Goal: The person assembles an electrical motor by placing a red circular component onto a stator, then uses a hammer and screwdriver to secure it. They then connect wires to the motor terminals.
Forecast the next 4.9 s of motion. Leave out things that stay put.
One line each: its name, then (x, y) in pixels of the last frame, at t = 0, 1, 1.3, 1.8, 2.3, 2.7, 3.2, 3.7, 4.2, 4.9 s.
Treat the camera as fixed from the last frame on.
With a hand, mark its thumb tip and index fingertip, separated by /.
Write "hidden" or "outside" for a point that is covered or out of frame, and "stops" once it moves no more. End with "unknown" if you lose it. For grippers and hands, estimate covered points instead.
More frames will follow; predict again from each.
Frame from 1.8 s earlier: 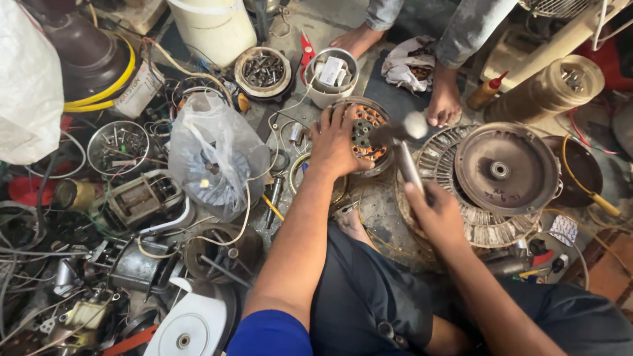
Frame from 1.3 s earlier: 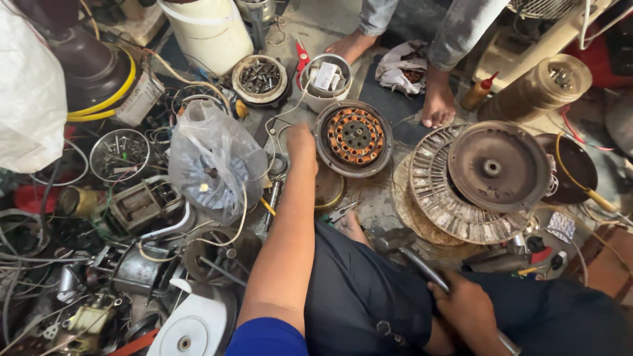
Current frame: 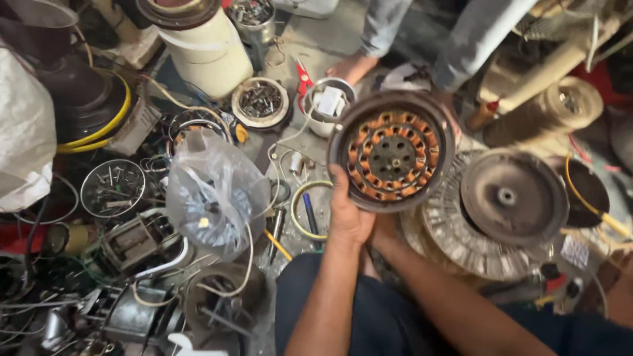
red motor housing with copper-wound stator: (391, 151) (420, 171) (428, 178) (427, 177) (428, 179) (427, 183) (410, 176) (376, 163) (381, 164) (394, 174)
gold metal ring: (316, 210) (443, 208) (436, 192) (431, 183) (431, 182) (430, 188) (414, 179) (379, 167) (384, 166) (401, 178)
red round motor cover with cream rim: (513, 197) (513, 197) (513, 197) (513, 197) (513, 197) (513, 197) (513, 197) (513, 197) (544, 209) (534, 266)
left hand: (334, 164)/(364, 147) (356, 170)/(393, 159) (361, 171)/(398, 162) (361, 170)/(399, 161) (374, 173)/(395, 164) (368, 173)/(395, 164) (353, 169)/(377, 157) (316, 174)/(349, 150) (328, 168)/(356, 151) (348, 177)/(369, 156)
right hand: (343, 201)/(350, 179) (492, 192)/(505, 160) (480, 175)/(488, 147) (479, 166)/(482, 145) (484, 185)/(469, 178) (473, 169)/(465, 157) (457, 167)/(456, 153) (527, 236)/(549, 230) (573, 230)/(567, 212) (524, 231)/(488, 208)

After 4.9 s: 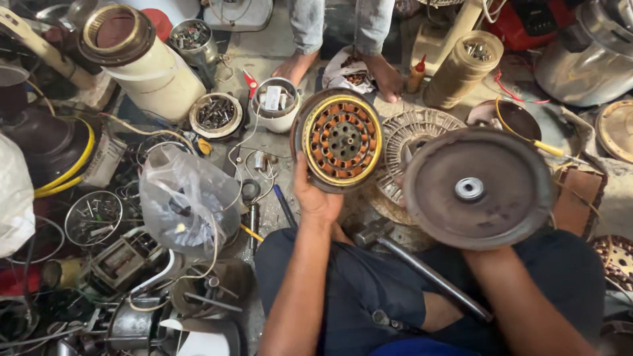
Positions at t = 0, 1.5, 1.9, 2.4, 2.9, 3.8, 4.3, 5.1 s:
red motor housing with copper-wound stator: (339, 140) (395, 186) (380, 184) (369, 187) (378, 184) (340, 176) (352, 182) (354, 184)
gold metal ring: (342, 140) (412, 184) (388, 184) hidden hidden hidden hidden hidden
red round motor cover with cream rim: (478, 188) (409, 189) (391, 191) (356, 196) (358, 204) (333, 194) (349, 202) (330, 207)
left hand: (299, 153)/(316, 131) (371, 166)/(389, 148) (362, 166)/(396, 161) (354, 167)/(386, 153) (377, 177)/(406, 173) (348, 167)/(376, 151) (363, 169)/(384, 152) (340, 169)/(370, 146)
right hand: (465, 162)/(433, 151) (438, 147)/(408, 143) (423, 149)/(396, 152) (400, 162)/(400, 138) (410, 160)/(419, 132) (393, 152)/(414, 124) (400, 140)/(412, 137) (387, 160)/(382, 127)

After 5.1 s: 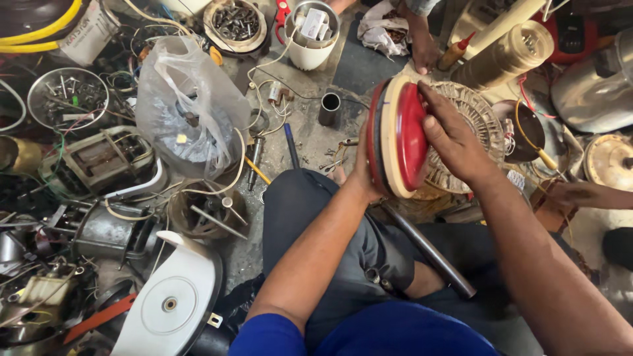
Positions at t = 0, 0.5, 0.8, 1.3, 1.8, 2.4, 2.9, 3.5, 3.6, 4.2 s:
metal-handled hammer: (415, 237) (415, 237) (415, 237) (415, 237) (415, 237) (415, 237) (407, 217) (528, 159) (460, 145) (481, 136)
red motor housing with copper-wound stator: (377, 138) (409, 142) (426, 148) (387, 150) (384, 148) (355, 136) (337, 124) (342, 131) (342, 133) (336, 134)
gold metal ring: hidden (418, 140) (441, 146) hidden hidden hidden hidden hidden hidden hidden
red round motor cover with cream rim: (408, 136) (439, 143) (457, 151) (420, 150) (417, 146) (397, 140) (382, 126) (388, 132) stops
left hand: (373, 117)/(402, 104) (384, 126)/(422, 135) (406, 137)/(416, 148) (385, 127)/(421, 124) (400, 122)/(424, 108) (372, 110)/(407, 99) (351, 99)/(394, 86) (372, 113)/(405, 106) (376, 120)/(406, 116) (366, 115)/(403, 110)
right hand: (424, 121)/(424, 86) (463, 92)/(424, 96) (468, 103)/(438, 105) (439, 87)/(421, 89) (440, 78)/(421, 88) (455, 201)/(459, 199) (408, 229)/(411, 215) (496, 178)/(493, 182) (448, 170)/(458, 174) (464, 153)/(469, 159)

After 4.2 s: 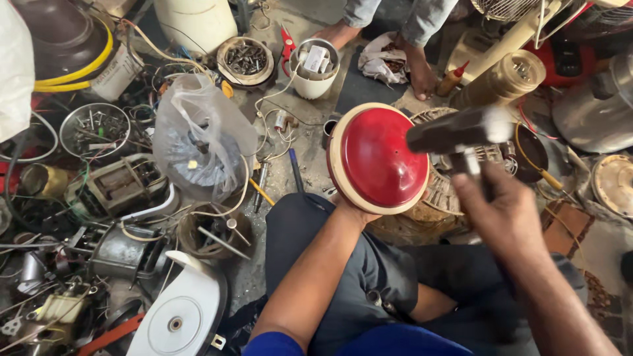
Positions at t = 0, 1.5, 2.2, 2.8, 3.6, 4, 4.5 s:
metal-handled hammer: (467, 163) (425, 268) stops
red motor housing with copper-wound stator: (336, 160) (382, 166) (403, 178) (406, 179) (428, 169) (442, 165) (455, 166)
red round motor cover with cream rim: (382, 158) (404, 165) (427, 179) hidden hidden hidden hidden
left hand: (364, 142)/(399, 137) (362, 144)/(396, 139) (387, 154)/(410, 141) (406, 170)/(374, 139) (393, 144)/(392, 137) (403, 147)/(402, 140) (422, 147)/(420, 141)
right hand: (457, 178)/(463, 183) (438, 207)/(446, 184) (440, 165)/(440, 131) (446, 175)/(442, 163) (471, 175)/(476, 174) (460, 156)/(464, 143) (480, 174)/(494, 174)

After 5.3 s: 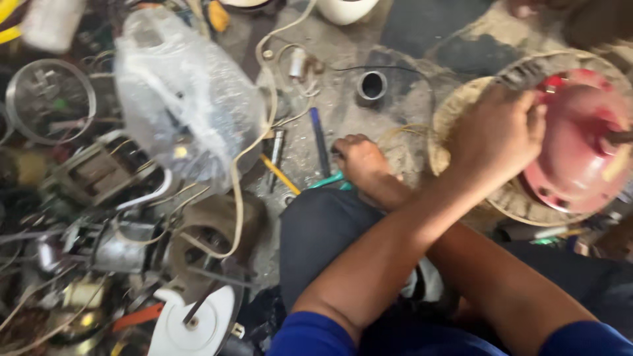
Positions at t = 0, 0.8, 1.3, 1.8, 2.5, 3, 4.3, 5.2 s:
red motor housing with copper-wound stator: (579, 140) (534, 129) (529, 129) (538, 128) (540, 127) (534, 126) (567, 123) (566, 136)
left hand: (543, 108)/(534, 97) (486, 93)/(484, 76) (482, 94)/(481, 76) (487, 88)/(487, 71) (489, 87)/(491, 69) (490, 93)/(487, 71) (624, 245)/(627, 208) (531, 121)/(494, 90)
right hand: (331, 156)/(329, 143) (570, 186)/(581, 182) (545, 179)/(552, 171) (550, 179)/(559, 174) (556, 173)/(562, 167) (553, 177)/(557, 177) (366, 178)/(358, 166) (513, 247)/(527, 240)

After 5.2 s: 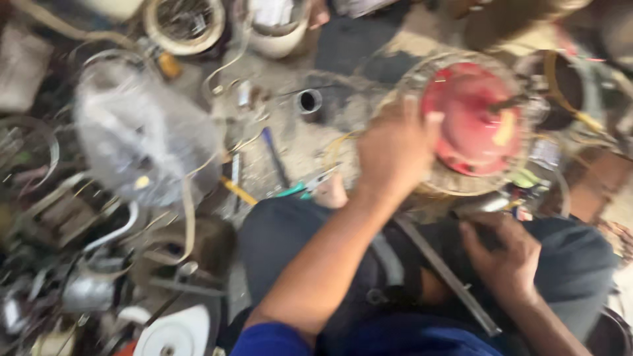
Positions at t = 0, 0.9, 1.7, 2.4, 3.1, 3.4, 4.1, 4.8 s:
red motor housing with copper-wound stator: (473, 119) (451, 118) (462, 121) (464, 119) stops
left hand: (440, 111)/(409, 92) (402, 105)/(399, 84) (433, 126)/(403, 79) (433, 131)/(400, 84) (291, 133)/(288, 130) (300, 140)/(304, 133) (304, 140)/(304, 141) (307, 132)/(305, 133)
right hand: (466, 226)/(475, 217) (502, 160)/(507, 152) (495, 157)/(498, 148) (491, 154)/(496, 153) (490, 153)/(496, 155) (487, 149)/(493, 147) (477, 155)/(479, 153) (515, 190)/(519, 183)

